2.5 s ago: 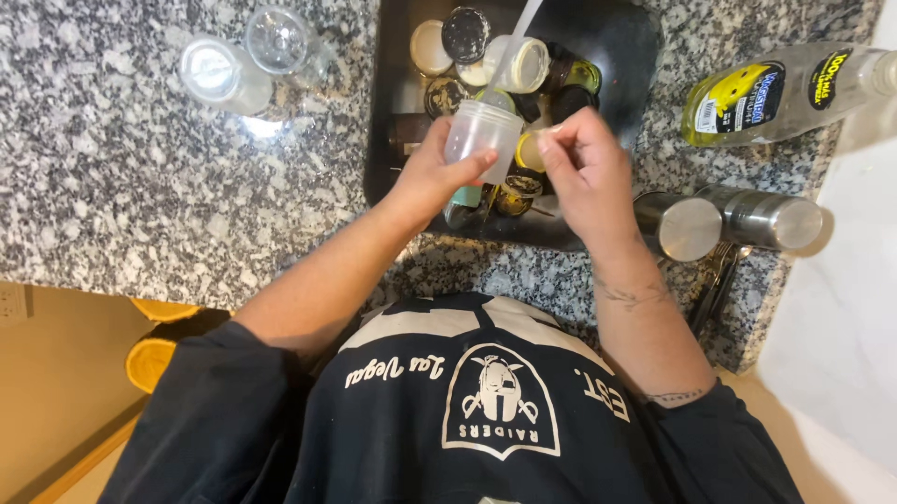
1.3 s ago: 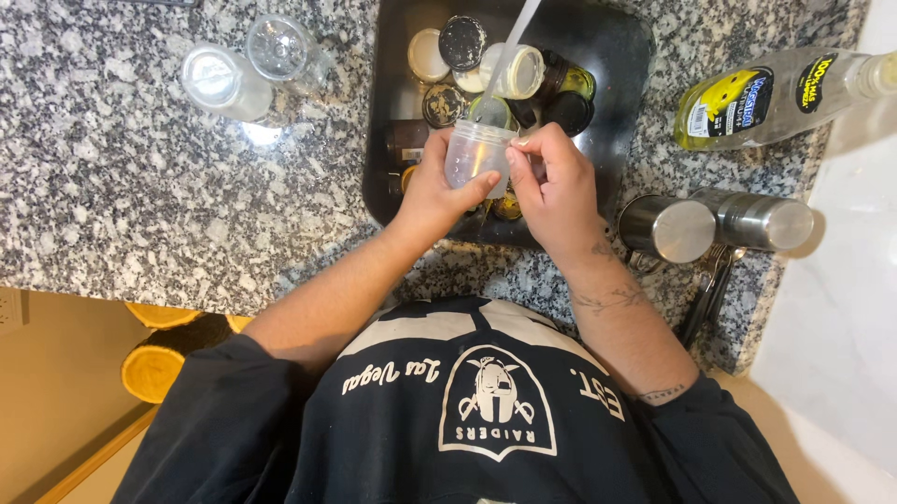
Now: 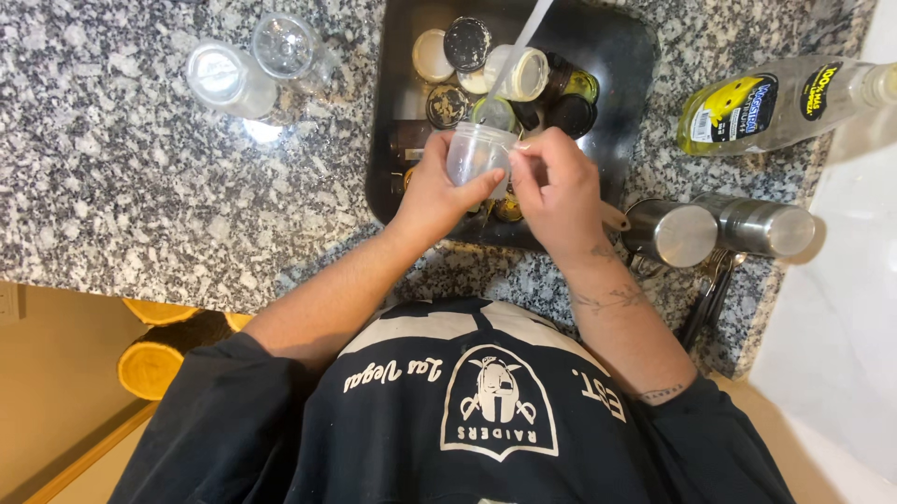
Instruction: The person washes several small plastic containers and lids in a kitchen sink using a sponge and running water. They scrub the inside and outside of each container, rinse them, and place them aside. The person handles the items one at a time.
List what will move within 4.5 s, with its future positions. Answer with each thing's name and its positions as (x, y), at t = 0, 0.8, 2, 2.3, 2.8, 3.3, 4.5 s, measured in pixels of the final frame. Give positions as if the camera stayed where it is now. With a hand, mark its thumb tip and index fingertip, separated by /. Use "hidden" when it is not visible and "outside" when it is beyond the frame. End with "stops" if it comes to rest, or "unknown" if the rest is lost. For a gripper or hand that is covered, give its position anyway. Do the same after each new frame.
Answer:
translucent plastic jar: (479, 158) (479, 163) (480, 81) (455, 125) (470, 101) (475, 126) (476, 137)
small knife with tan handle: (563, 181) (536, 176) (554, 159) (552, 170) hidden hidden (565, 163)
left hand: (504, 173)/(465, 140) (502, 190)/(458, 139) (493, 107)/(465, 46) (460, 86)/(457, 86) (460, 70)/(455, 78) (487, 147)/(456, 121) (499, 152)/(462, 122)
right hand: (514, 151)/(518, 152) (507, 157)/(512, 163) (539, 148)/(537, 135) (507, 148)/(504, 140) (519, 80)/(500, 94) (500, 93)/(499, 118) (517, 124)/(521, 129)

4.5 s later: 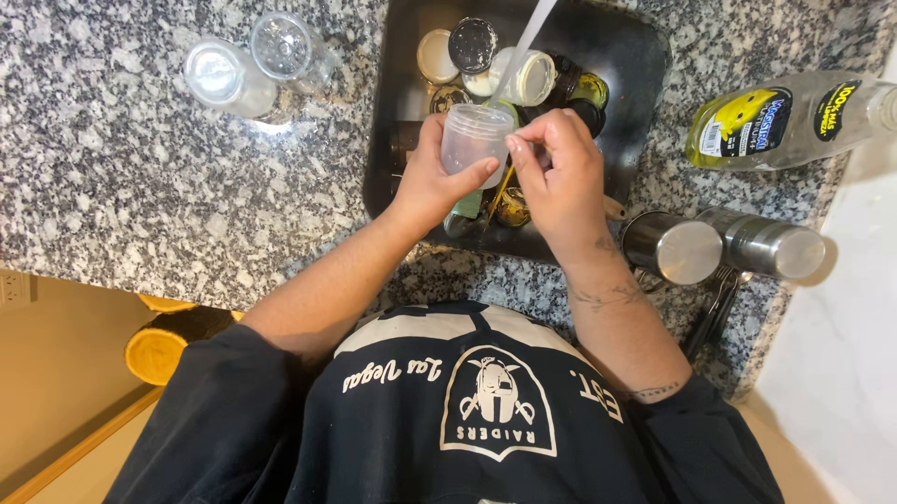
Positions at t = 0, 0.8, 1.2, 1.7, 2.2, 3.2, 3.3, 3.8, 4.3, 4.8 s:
translucent plastic jar: (475, 143) (476, 136) (477, 135) (486, 105) (481, 100) (483, 112) (482, 111) (475, 107) (474, 109) (469, 144)
small knife with tan handle: (563, 175) (550, 181) (555, 180) (551, 154) (556, 154) (550, 151) (549, 154) (535, 161) (515, 186) (535, 173)
left hand: (497, 160)/(462, 127) (501, 162)/(452, 110) (506, 160)/(456, 113) (510, 135)/(464, 86) (495, 124)/(457, 77) (461, 89)/(469, 100) (464, 94)/(461, 102) (479, 120)/(450, 96) (467, 114)/(451, 102) (455, 110)/(473, 117)
right hand: (516, 132)/(519, 138) (498, 134)/(505, 142) (509, 132)/(511, 143) (531, 122)/(538, 134) (549, 119)/(537, 122) (532, 135)/(537, 134) (528, 128)/(533, 133) (519, 119)/(527, 129) (530, 121)/(529, 125) (509, 163)/(507, 158)

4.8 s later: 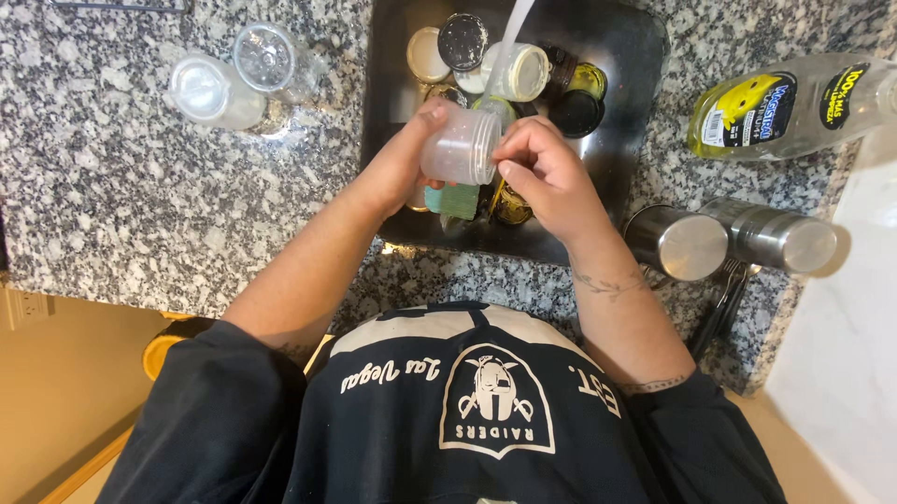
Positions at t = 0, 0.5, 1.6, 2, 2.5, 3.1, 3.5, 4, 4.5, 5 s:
translucent plastic jar: (461, 146) (453, 129) (469, 82) (458, 118) (450, 154) (446, 147) (442, 139) (438, 133) stops
small knife with tan handle: (528, 174) (546, 179) (579, 173) (568, 181) (540, 209) (538, 194) (507, 212) (497, 205) (498, 192) (500, 187)
left hand: (444, 112)/(464, 117) (428, 96)/(455, 84) (425, 64)/(489, 83) (442, 125)/(444, 75) (422, 153)/(430, 111) (435, 130)/(459, 107) (410, 88)/(459, 116) (401, 86)/(451, 113) (402, 85)/(449, 110) (401, 85)/(444, 115)
right hand: (502, 165)/(499, 160) (497, 179)/(479, 167) (568, 166)/(549, 152) (561, 177)/(538, 165) (491, 177)/(502, 177) (519, 180)/(506, 160) (476, 180)/(481, 176) (470, 171)/(477, 173) (473, 162)/(478, 167) (476, 160)/(473, 163)

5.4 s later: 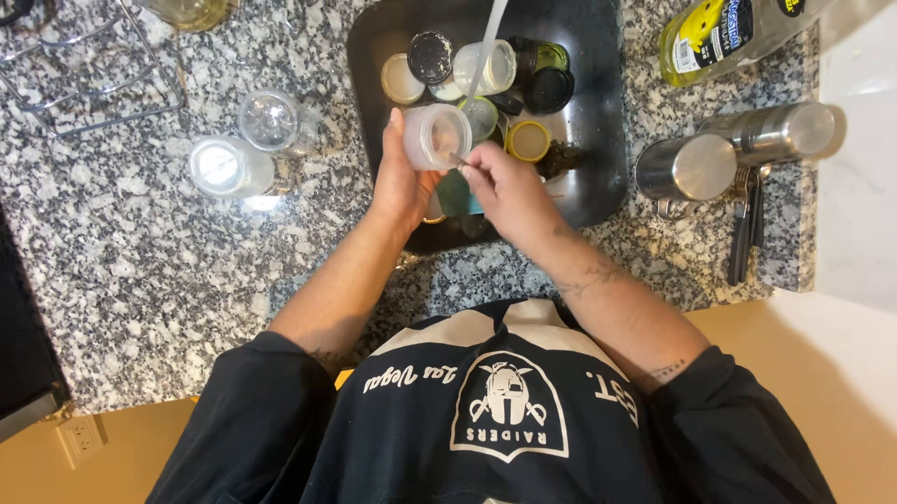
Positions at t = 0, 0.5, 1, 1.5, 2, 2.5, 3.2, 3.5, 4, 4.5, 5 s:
translucent plastic jar: (436, 137) (451, 139) (447, 126) (465, 76) (446, 93) (473, 89) (443, 166) (430, 228) (357, 229) (280, 195) (302, 199)
small knife with tan handle: (498, 185) (516, 133) (501, 165) (546, 123) (528, 148) (552, 158) (538, 196) stops
left hand: (395, 109)/(436, 123) (405, 115)/(450, 115) (410, 108)/(436, 106) (430, 61)/(451, 46) (412, 85)/(432, 62) (460, 88)/(446, 67) (456, 200)/(400, 137) (434, 253)/(432, 221) (384, 247)/(320, 208) (316, 214)/(272, 175) (346, 220)/(347, 198)
right hand: (465, 173)/(467, 172) (495, 110)/(502, 113) (469, 154)/(478, 153) (524, 109)/(533, 134) (511, 73)/(497, 107) (556, 129)/(536, 129) (526, 201)/(510, 194) (525, 198)/(508, 198) (523, 195)/(511, 193) (537, 189)/(524, 182) (535, 189)/(523, 180)

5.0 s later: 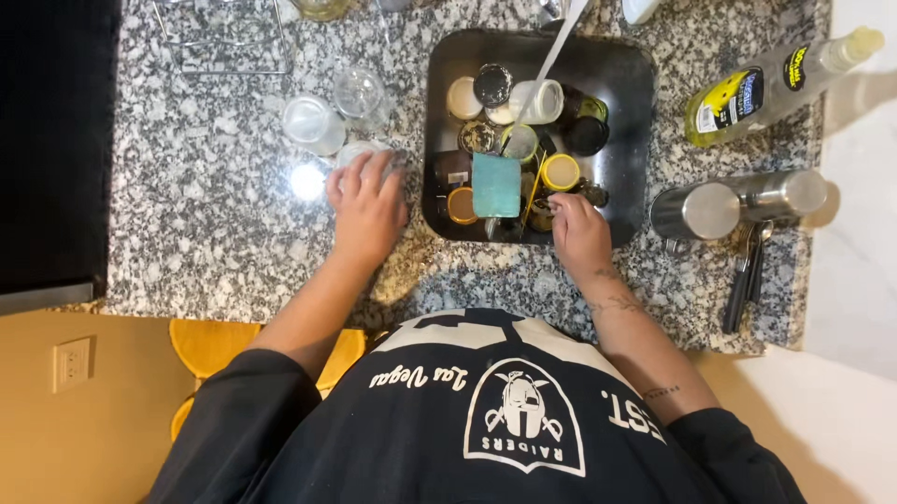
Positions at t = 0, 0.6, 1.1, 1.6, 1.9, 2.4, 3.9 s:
clear jar with yellow-green rim: (519, 143) (519, 143) (518, 147) (513, 125) (524, 117) (525, 135) (443, 173)
small jar with yellow lid: (561, 172) (561, 172) (561, 172) (561, 172) (561, 172) (561, 172) (510, 136)
left hand: (394, 194)/(400, 175) (478, 145)/(493, 130) (494, 151)/(489, 129) (493, 140)/(505, 130) (503, 133)/(508, 117) (512, 107)/(529, 130) (439, 163)/(424, 155)
right hand: (560, 209)/(551, 198) (558, 210)/(550, 203) (571, 213)/(562, 204) (570, 213)/(562, 202) (570, 208)/(563, 202) (570, 201)/(561, 195) (507, 163)/(527, 137)

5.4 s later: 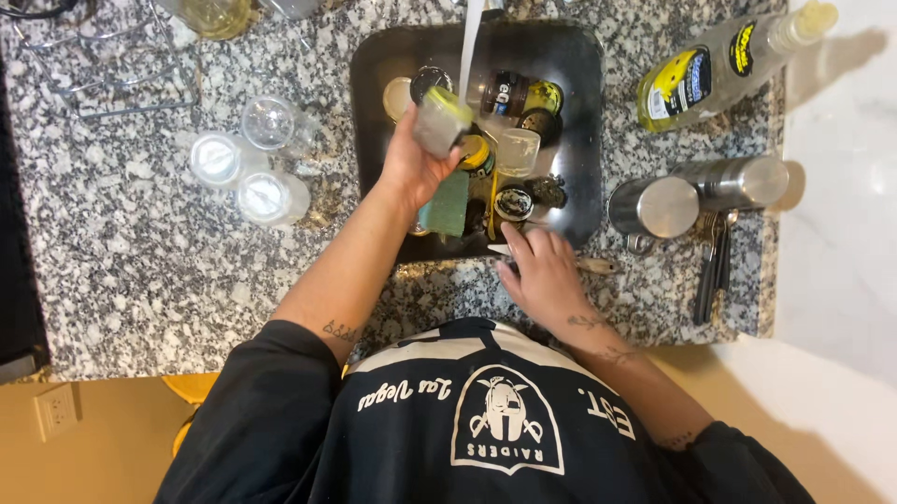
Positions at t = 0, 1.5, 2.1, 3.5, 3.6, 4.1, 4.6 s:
clear jar with yellow-green rim: (442, 122) (458, 148) (452, 138) (441, 152) (449, 149) (440, 127) (459, 168)
green sponge: (446, 204) (481, 144) (467, 126) (467, 156) (478, 151) (516, 122) (456, 148)
left hand: (410, 103)/(443, 117) (469, 163)/(446, 126) (470, 154)/(448, 118) (413, 125)/(440, 143) (419, 117)/(427, 127) (397, 115)/(429, 99) (439, 129)/(456, 150)
right hand: (497, 265)/(502, 227) (491, 113)/(469, 132) (475, 86)/(458, 102) (461, 156)/(460, 140) (477, 149)/(477, 147) (541, 92)/(527, 100) (462, 155)/(443, 124)

